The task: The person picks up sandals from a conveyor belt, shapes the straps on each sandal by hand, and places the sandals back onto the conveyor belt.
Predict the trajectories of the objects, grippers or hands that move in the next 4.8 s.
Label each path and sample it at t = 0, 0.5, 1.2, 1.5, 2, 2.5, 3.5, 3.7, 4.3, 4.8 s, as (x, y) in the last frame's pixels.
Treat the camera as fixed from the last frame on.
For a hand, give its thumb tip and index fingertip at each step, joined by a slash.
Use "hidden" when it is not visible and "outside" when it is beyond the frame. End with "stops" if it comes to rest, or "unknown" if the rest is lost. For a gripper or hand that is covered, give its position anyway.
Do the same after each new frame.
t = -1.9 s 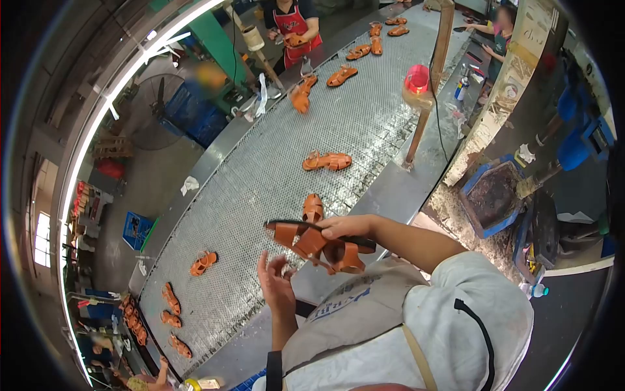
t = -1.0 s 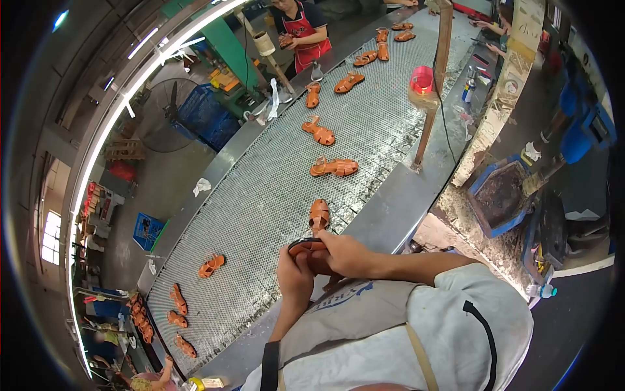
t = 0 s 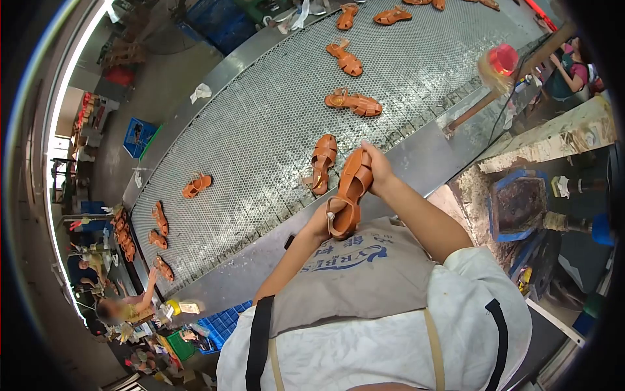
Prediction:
brown leather sandal: (351, 191) (177, 241) stops
brown leather sandal: (322, 163) (322, 163) (327, 170) (343, 164) (334, 204) (329, 214) (228, 211) (189, 215) stops
brown leather sandal: (353, 103) (353, 103) (353, 103) (353, 103) (353, 103) (353, 103) (353, 103) (330, 108) (358, 125) (306, 167)
left hand: (346, 205)/(352, 203) (293, 181)/(293, 175) (342, 198)/(346, 191) (304, 213)/(295, 193) (313, 203)/(307, 204) (290, 192)/(298, 189) (242, 224)/(247, 221) (257, 223)/(264, 223) (300, 198)/(304, 199) (309, 199)/(305, 194)
right hand: (364, 146)/(349, 159) (376, 201)/(383, 202) (340, 155)/(330, 167) (340, 155)/(335, 135) (331, 207)/(331, 189) (315, 207)/(326, 190) (365, 142)/(364, 132) (353, 127)/(346, 109) (363, 146)/(367, 144) (319, 200)/(318, 203)

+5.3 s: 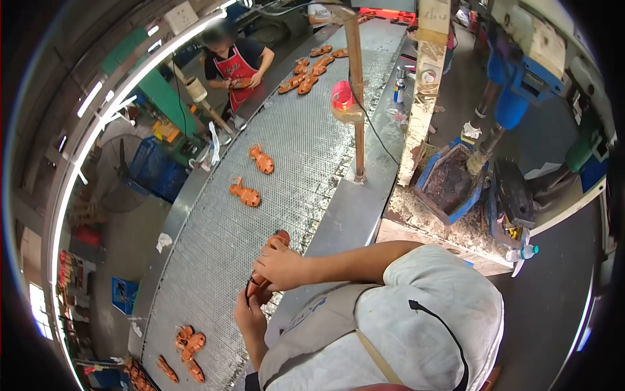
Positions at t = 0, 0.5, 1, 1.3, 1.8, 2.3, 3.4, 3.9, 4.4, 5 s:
brown leather sandal: (267, 268) (257, 295) (249, 290) (257, 277) (275, 274) (287, 280) (181, 329) stops
brown leather sandal: (245, 194) (245, 194) (245, 194) (245, 194) (245, 194) (245, 194) (236, 261) (256, 300) (268, 306) (269, 286)
left hand: (252, 296)/(250, 290) (236, 309)/(233, 294) (235, 285)/(231, 284) (233, 285)/(246, 270) (260, 269)/(273, 273) (272, 277)/(279, 276) (238, 264)/(234, 261) (236, 308)/(233, 296) (228, 305)/(239, 297) (224, 280)/(227, 268)
right hand: (271, 287)/(259, 267) (253, 297)/(247, 288) (244, 288)/(239, 278) (247, 271)/(249, 264) (237, 244)/(235, 248) (262, 238)/(268, 246) (232, 255)/(233, 248) (237, 278)/(251, 289) (244, 299)/(253, 292) (247, 269)/(257, 273)

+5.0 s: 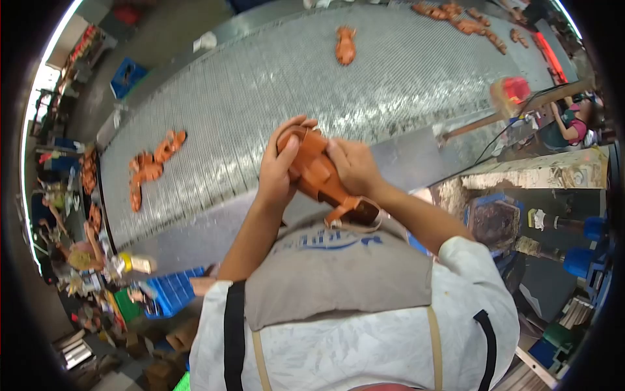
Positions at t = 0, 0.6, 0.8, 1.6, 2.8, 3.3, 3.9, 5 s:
brown leather sandal: (320, 174) (321, 180) (314, 169) (230, 158) (173, 147) stops
brown leather sandal: (345, 46) (345, 46) (345, 46) (345, 46) (345, 46) (326, 50) (312, 124) (267, 214)
left hand: (292, 139)/(303, 125) (279, 127)/(302, 128) (279, 123)/(303, 120) (209, 162)/(216, 157) (242, 167)/(230, 165) (241, 168)/(230, 166) (296, 141)/(291, 141) (211, 195)/(235, 169)
right hand: (327, 145)/(328, 156) (323, 145)/(312, 160) (316, 140)/(312, 156) (336, 141)/(336, 152) (334, 86)/(332, 81) (322, 63)/(323, 47) (311, 121)/(316, 116) (253, 210)/(253, 195)

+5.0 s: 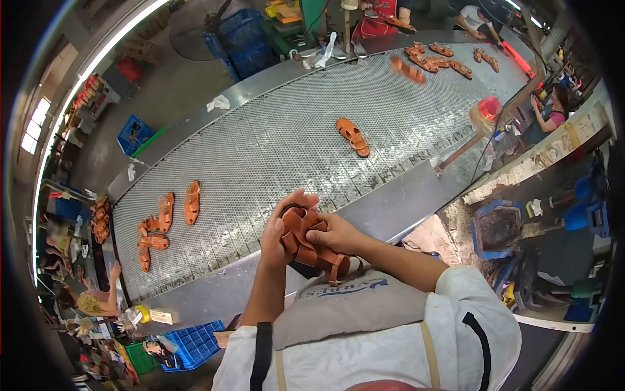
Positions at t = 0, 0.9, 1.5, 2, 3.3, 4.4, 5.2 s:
brown leather sandal: (312, 244) (351, 225) (219, 211) (178, 218) stops
brown leather sandal: (353, 137) (353, 137) (353, 137) (346, 146) (330, 226) (354, 228) (170, 175)
brown leather sandal: (408, 69) (408, 69) (408, 69) (408, 69) (408, 69) (408, 69) (358, 122)
left hand: (287, 217)/(299, 199) (331, 204)/(326, 202) (233, 205)/(238, 201) (314, 197)/(319, 198) (299, 221)/(298, 203) (316, 215)/(318, 215) (240, 194)/(247, 195)
right hand: (308, 236)/(303, 227) (373, 198)/(372, 209) (356, 139)/(361, 130) (352, 155)/(353, 150) (375, 222)/(361, 203) (351, 219)/(347, 230) (363, 154)/(365, 155)

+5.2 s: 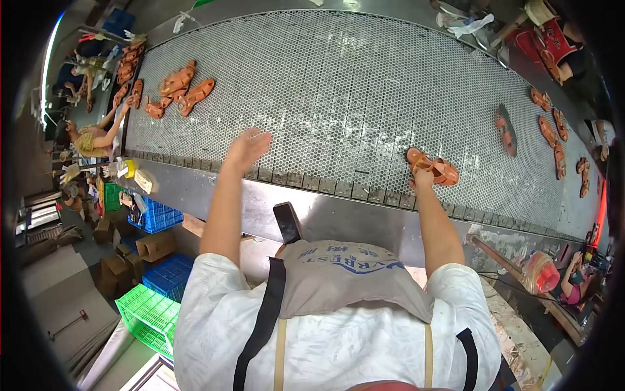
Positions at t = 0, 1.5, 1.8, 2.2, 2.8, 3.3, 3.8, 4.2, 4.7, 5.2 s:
brown leather sandal: (433, 167) (290, 263) (299, 260) (300, 268) (317, 261) (317, 258) (324, 258) (334, 259) (349, 283) (346, 244)
left hand: (250, 131)/(260, 133) (261, 272)/(260, 262) outside outside outside outside outside outside (345, 296)/(357, 285) (334, 216)/(332, 209)
right hand: (416, 165)/(418, 166) (269, 271)/(281, 253) (277, 268)/(296, 250) (281, 282)/(302, 267) (300, 275)/(320, 259) (302, 273)/(321, 255) (310, 272)/(328, 256) (319, 271)/(336, 255) (341, 281)/(352, 253) (353, 244)/(368, 234)

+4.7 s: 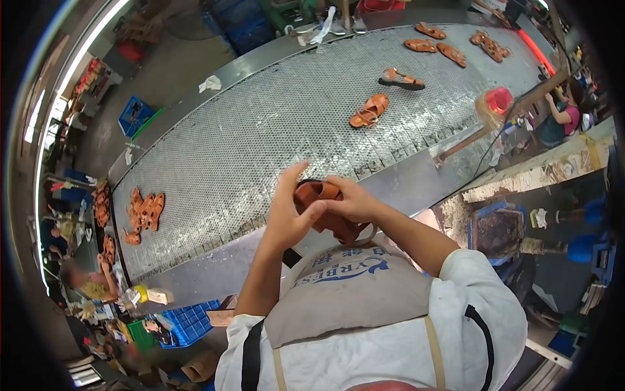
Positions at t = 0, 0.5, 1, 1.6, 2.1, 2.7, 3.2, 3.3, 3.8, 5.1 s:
brown leather sandal: (330, 209) (328, 211) (168, 190) stops
brown leather sandal: (369, 111) (369, 111) (369, 111) (319, 170) (334, 221) (310, 216) (320, 221) (323, 221) (194, 189) (194, 189)
brown leather sandal: (401, 80) (401, 80) (401, 80) (401, 80) (401, 80) (401, 80) (401, 80) (401, 80) (401, 80) (288, 237)
left hand: (315, 193)/(313, 176) (302, 194)/(300, 194) (243, 210)/(250, 207) (279, 194)/(296, 195) (298, 207)/(306, 201) (273, 183)/(283, 187) (294, 195)/(309, 198) (297, 204)/(312, 207) (210, 216)/(215, 222) (268, 233)/(272, 221)
right hand: (317, 205)/(319, 191) (327, 200)/(337, 191) (358, 134)/(364, 129) (323, 182)/(327, 183) (323, 203)/(326, 212) (311, 218)/(306, 217) (325, 209)/(322, 212) (331, 206)/(329, 210) (371, 127)/(377, 117) (268, 230)/(279, 214)

